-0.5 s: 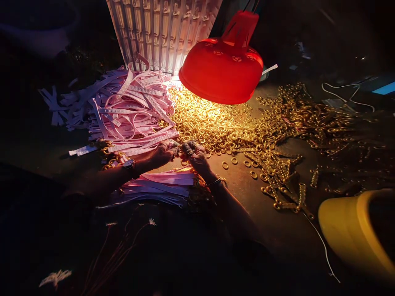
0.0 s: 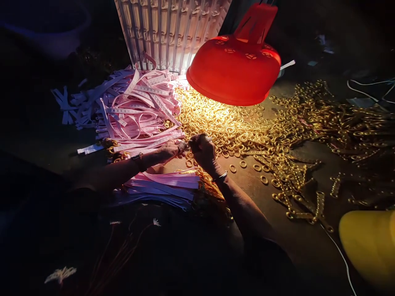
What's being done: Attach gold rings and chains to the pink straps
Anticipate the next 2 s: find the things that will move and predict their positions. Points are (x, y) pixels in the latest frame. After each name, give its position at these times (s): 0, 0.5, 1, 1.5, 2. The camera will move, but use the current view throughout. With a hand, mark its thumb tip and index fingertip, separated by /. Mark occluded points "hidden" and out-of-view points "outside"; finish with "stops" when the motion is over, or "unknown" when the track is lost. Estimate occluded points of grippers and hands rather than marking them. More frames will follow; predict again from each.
pink strap: (173, 148) (174, 146) (176, 147) (178, 144) (182, 177)
gold chain piece: (185, 146) (182, 144) (185, 145) (184, 141) (192, 178)
left hand: (186, 148)/(183, 150) (183, 141)/(186, 144) (188, 145)/(181, 148) (189, 142)/(182, 147) (191, 183)/(180, 183)
right hand: (189, 139)/(195, 143) (192, 134)/(195, 140) (188, 139)/(189, 147) (184, 143)/(188, 145) (182, 185)/(185, 178)

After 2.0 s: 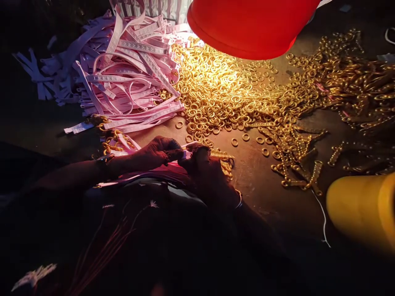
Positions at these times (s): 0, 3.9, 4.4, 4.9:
pink strap: hidden (168, 114) (171, 118) (176, 115)
gold chain piece: hidden (175, 120) (179, 120) (186, 116)
left hand: (192, 158)/(180, 159) (182, 120)/(181, 120) (182, 121)/(181, 121) (192, 118)/(188, 120)

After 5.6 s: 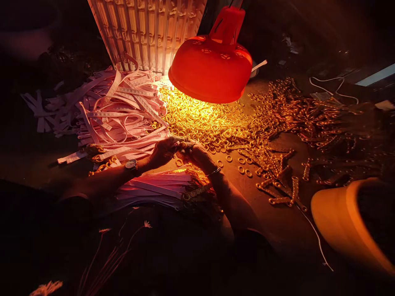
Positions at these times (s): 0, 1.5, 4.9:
left hand: (180, 146)/(180, 146) (179, 136)/(178, 137) unknown
right hand: (183, 147)/(184, 147) (178, 133)/(183, 139) unknown

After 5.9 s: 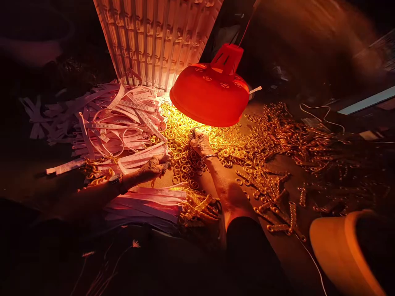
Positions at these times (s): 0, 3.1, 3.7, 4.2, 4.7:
pink strap: (157, 161) (162, 162) (165, 166) (164, 164) (168, 209)
gold chain piece: (167, 164) (174, 160) (176, 163) (174, 162) (178, 209)
gold ring: (194, 134) hidden (180, 161) (179, 159) hidden
left hand: (173, 164)/(172, 164) (174, 155)/(174, 158) (181, 166)/(173, 168) (180, 164)/(170, 170) (176, 214)/(168, 215)

